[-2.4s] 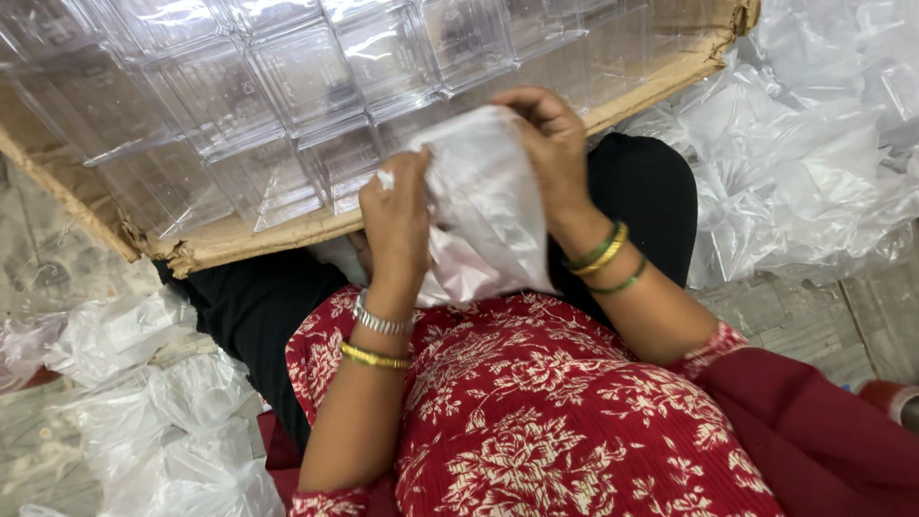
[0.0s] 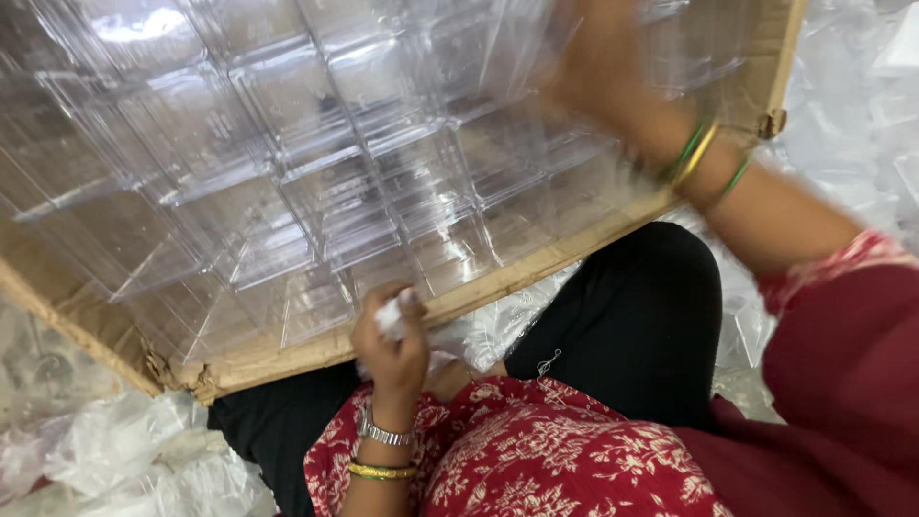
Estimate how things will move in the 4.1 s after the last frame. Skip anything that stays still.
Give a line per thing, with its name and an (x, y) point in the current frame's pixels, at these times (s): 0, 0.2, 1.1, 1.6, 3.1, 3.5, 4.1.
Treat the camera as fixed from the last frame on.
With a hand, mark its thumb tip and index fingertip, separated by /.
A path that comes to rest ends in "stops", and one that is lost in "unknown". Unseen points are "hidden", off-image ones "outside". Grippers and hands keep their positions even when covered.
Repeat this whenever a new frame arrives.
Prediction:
bundle of thin plastic bags: (409, 330) (405, 350) (377, 375) (369, 379) (374, 374) (375, 376) (382, 398)
left hand: (411, 289)/(409, 283) (352, 307)/(346, 292) (382, 315)/(352, 325) (388, 316)/(352, 322) (356, 302)/(323, 306) (348, 305)/(319, 305) (335, 360)/(315, 347)

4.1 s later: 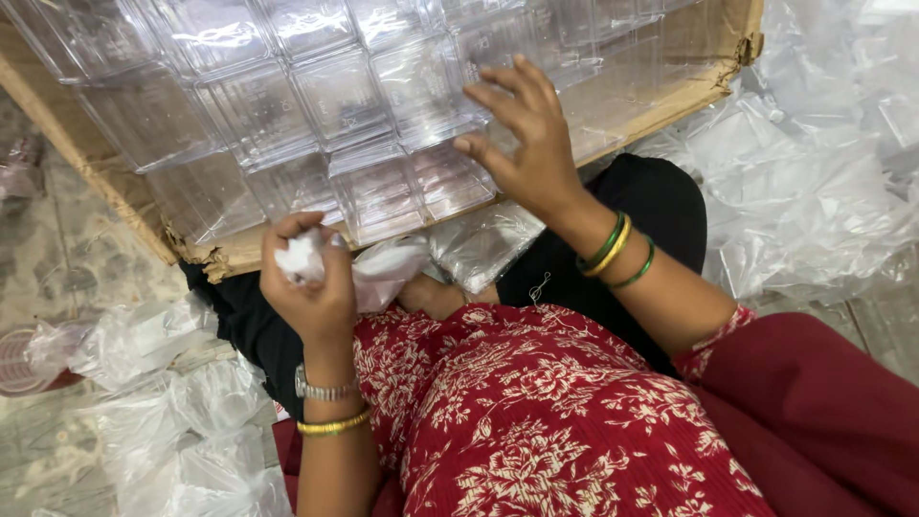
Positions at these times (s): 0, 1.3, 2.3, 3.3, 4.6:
bundle of thin plastic bags: (376, 273) (473, 315) (482, 270) (502, 275) (494, 252)
clear plastic bag: hidden (459, 279) (484, 146) (533, 187) hidden
left hand: (334, 233)/(316, 217) (454, 233)/(441, 235) (477, 162)/(465, 170) (494, 169)/(498, 169) (409, 192)/(442, 153)
right hand: (455, 148)/(468, 98) (486, 221)/(488, 208) (614, 78)/(623, 68) (589, 144)/(553, 128) (531, 275)/(527, 228)

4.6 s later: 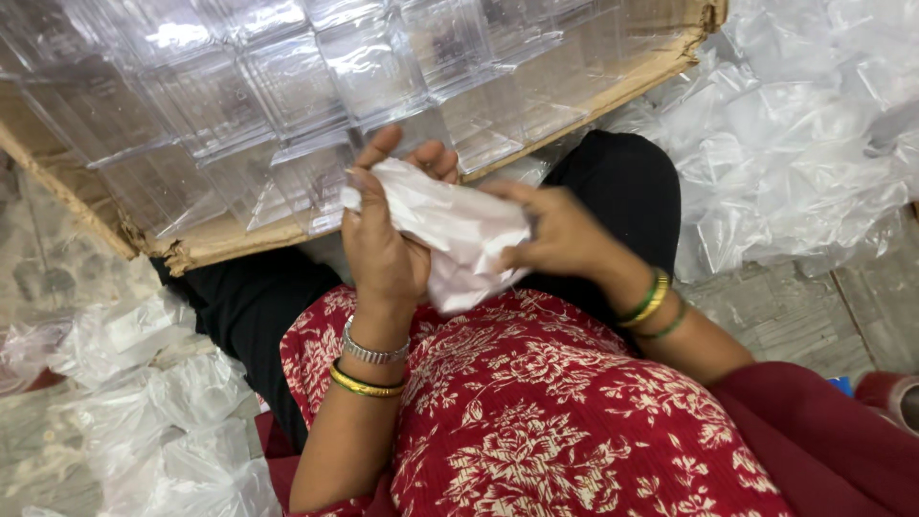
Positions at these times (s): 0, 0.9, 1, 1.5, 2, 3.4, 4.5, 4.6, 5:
bundle of thin plastic bags: (452, 233) (424, 289) (416, 288) (428, 263) (359, 208) (454, 300) (470, 283) stops
clear plastic bag: hidden (419, 201) (430, 229) (446, 222) (399, 97) (581, 254) (674, 113) stops
clear plastic box: hidden hidden hidden hidden (387, 76) (584, 247) (666, 103) stops
left hand: (354, 173)/(391, 132) (384, 219)/(358, 197) (392, 216)/(374, 204) (371, 175)/(382, 181) (320, 46)/(307, 48) (468, 211)/(460, 215) (464, 222)/(447, 214) (449, 220)/(433, 212) (451, 233)/(438, 232)
right hand: (495, 255)/(490, 208) (442, 204)/(440, 194) (448, 210)/(440, 198) (450, 149)/(444, 168) (396, 15)/outside (613, 196)/(584, 192) (473, 264)/(470, 224) (454, 239)/(449, 221) (483, 218)/(481, 210)

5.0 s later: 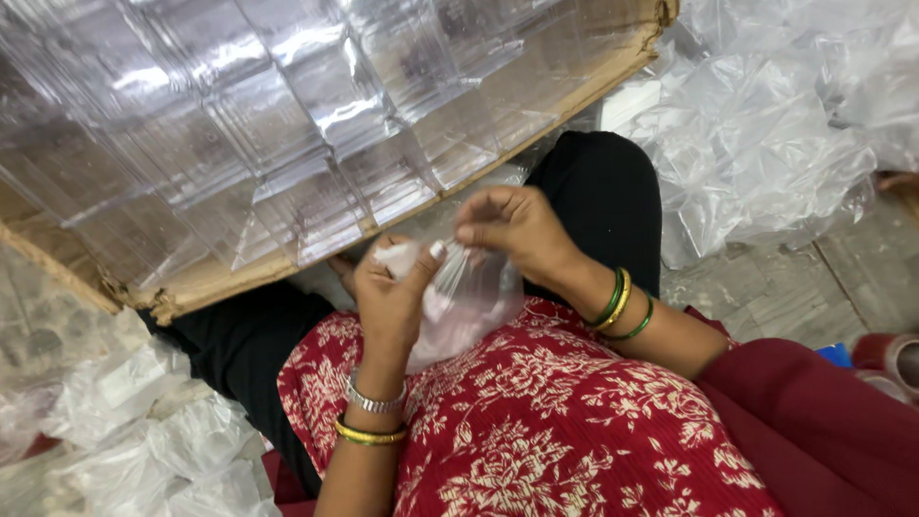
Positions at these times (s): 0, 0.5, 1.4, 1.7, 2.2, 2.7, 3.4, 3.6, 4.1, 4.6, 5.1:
bundle of thin plastic bags: (457, 304) (462, 294) (368, 261) (476, 246) (449, 289) (465, 273) (460, 259) (469, 260) (440, 309) (431, 307) (410, 293)
clear plastic bag: (467, 280) (468, 275) (457, 185) (472, 178) (529, 240) (684, 123) (717, 116) (705, 134) stops
clear plastic box: hidden hidden (452, 148) (472, 178) (540, 250) (684, 126) (717, 111) (705, 131) stops
clear plastic bag: hidden hidden hidden hidden hidden hidden hidden hidden (434, 263) (418, 308) (374, 204)
left hand: (436, 250)/(423, 251) (428, 232)/(435, 229) (423, 180)/(414, 152) (419, 166)/(402, 152) (446, 189)/(450, 193) (492, 225)/(459, 192) (436, 200)/(447, 198) (400, 194)/(423, 179) (425, 245)/(407, 236) (374, 224)/(383, 242) (350, 206)/(351, 198)
right hand: (466, 233)/(463, 225) (492, 181)/(486, 203) (487, 142)/(468, 110) (512, 134)/(503, 112) (535, 206)/(491, 202) (724, 108)/(741, 85) (682, 102)/(699, 82) (509, 223)/(510, 197) (450, 236)/(436, 231) (439, 214)/(437, 230) (416, 141)/(421, 125)

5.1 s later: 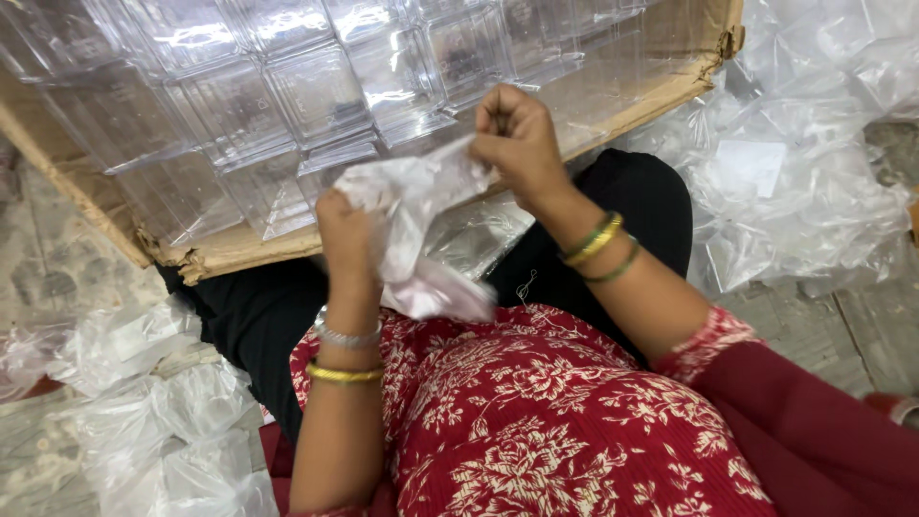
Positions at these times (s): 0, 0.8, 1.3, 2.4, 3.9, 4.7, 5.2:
bundle of thin plastic bags: (434, 287) (456, 305) (463, 320) (461, 282) (476, 305) (478, 273) (470, 304)
clear plastic bag: (414, 194) (464, 213) (559, 308) hidden hidden hidden hidden
clear plastic box: (424, 155) (476, 217) (562, 303) hidden hidden hidden hidden
clear plastic bag: hidden hidden hidden hidden (503, 256) (494, 200) (546, 270)
clear plastic box: hidden hidden hidden hidden (498, 148) (494, 192) (558, 285)
left hand: (388, 193)/(389, 185) (438, 227)/(434, 228) (479, 232)/(478, 244) (422, 228)/(406, 207) (452, 237)/(452, 238) (447, 172)/(457, 182) (478, 200)/(481, 211)
right hand: (466, 138)/(474, 123) (521, 180)/(485, 158) (566, 233)/(554, 235) (527, 147)/(549, 74) (583, 139)/(569, 156) (540, 163)/(529, 122) (555, 208)/(506, 236)

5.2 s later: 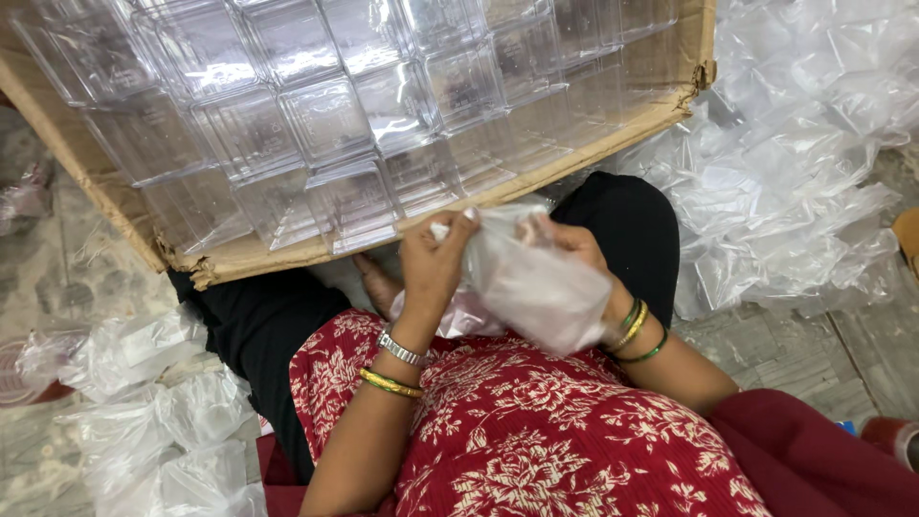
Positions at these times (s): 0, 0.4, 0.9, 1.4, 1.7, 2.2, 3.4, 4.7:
bundle of thin plastic bags: (462, 313) (473, 291) (476, 278) (455, 284) (394, 302) (402, 285) (427, 313) (443, 279)
clear plastic bag: (534, 280) (724, 152) (731, 149) hidden hidden hidden hidden hidden
clear plastic box: (546, 294) (727, 152) (731, 149) hidden hidden hidden hidden hidden
clear plastic bag: hidden hidden hidden hidden hidden hidden (438, 275) (449, 217)
left hand: (471, 215)/(474, 225) (476, 242)/(458, 218) (457, 218)/(465, 239) (449, 248)/(448, 234) (363, 249)/(365, 247) (333, 241)/(362, 223) (407, 253)/(389, 251) (398, 187)/(392, 202)
right hand: (541, 221)/(496, 247) (780, 144)/(774, 155) (694, 141)/(759, 101) (513, 151)/(546, 88) (372, 234)/(367, 155) (441, 198)/(435, 137) (472, 235)/(465, 210) (481, 158)/(486, 135)

